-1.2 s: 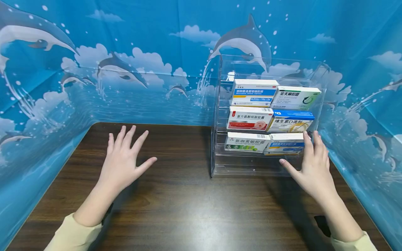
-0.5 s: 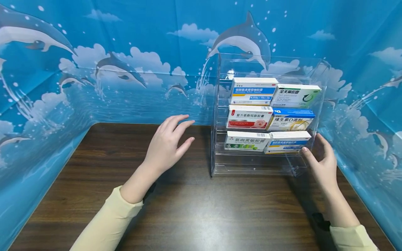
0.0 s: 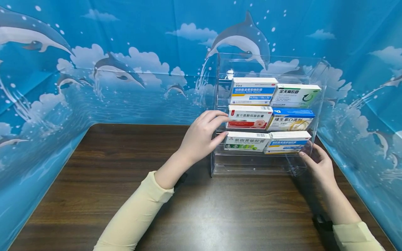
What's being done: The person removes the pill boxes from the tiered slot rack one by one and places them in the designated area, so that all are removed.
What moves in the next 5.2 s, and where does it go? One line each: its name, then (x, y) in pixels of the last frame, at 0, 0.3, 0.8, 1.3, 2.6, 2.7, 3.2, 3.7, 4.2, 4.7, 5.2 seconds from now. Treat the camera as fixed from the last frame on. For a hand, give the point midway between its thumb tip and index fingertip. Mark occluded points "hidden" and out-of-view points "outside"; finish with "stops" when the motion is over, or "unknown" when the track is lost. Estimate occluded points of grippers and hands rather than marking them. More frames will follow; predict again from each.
white and green pill box: (247, 142) (247, 142) (247, 142) (247, 142) (253, 132) (251, 132) (228, 131) (192, 136) (180, 144) stops
left hand: (225, 127) (239, 129) (248, 134) (247, 139) (247, 126) (245, 125) (219, 118) (183, 124) (174, 133) stops
right hand: (298, 147) (296, 152) (294, 154) stops

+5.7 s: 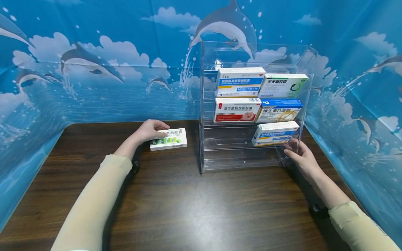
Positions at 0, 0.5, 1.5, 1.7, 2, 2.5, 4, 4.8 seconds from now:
left hand: (164, 131) (167, 130) (166, 115) (167, 109) (171, 101) (206, 113) (256, 127) (258, 131)

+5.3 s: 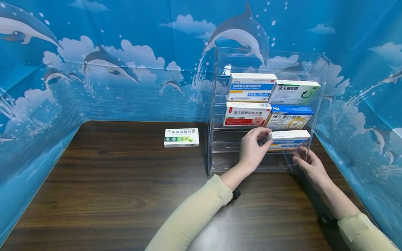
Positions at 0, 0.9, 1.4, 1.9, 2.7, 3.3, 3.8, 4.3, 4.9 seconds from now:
white, blue and yellow pill box: (287, 140) (286, 132) (274, 129) (247, 132) (166, 140) (143, 145) (140, 141) (142, 137) (144, 138)
left hand: (268, 135) (265, 124) (248, 117) (218, 118) (140, 127) (122, 133) (118, 132) (121, 130) (123, 129)

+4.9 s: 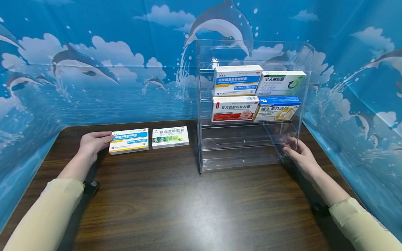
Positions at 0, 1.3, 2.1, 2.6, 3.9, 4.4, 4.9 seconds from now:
left hand: (106, 133) (109, 139) (111, 138) (102, 120) (180, 85) (213, 88) (227, 95)

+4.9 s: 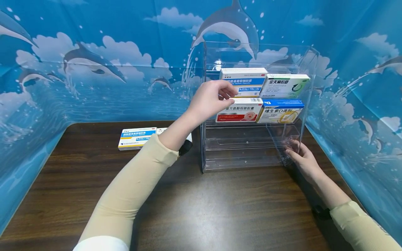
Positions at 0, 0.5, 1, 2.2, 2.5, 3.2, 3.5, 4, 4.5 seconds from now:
white and red pill box: (239, 109) (239, 110) (239, 111) (240, 112) (240, 112) (242, 100) (243, 86) (213, 95) (181, 124)
left hand: (232, 96) (238, 99) (238, 103) (238, 103) (237, 103) (237, 90) (235, 75) (200, 79) (171, 108)

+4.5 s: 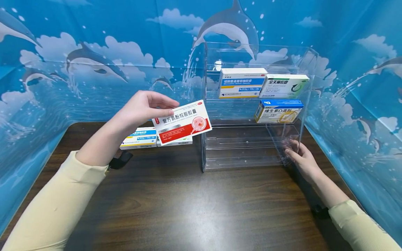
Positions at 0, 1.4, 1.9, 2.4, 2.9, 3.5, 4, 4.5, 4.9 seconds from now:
white and red pill box: (182, 123) (178, 165) (178, 165) (178, 165) (178, 165) (176, 161) (176, 156) (176, 154) (176, 153)
left hand: (173, 108) (173, 154) (172, 150) (162, 155) (161, 168) (160, 167) (160, 160) (160, 158) (160, 157)

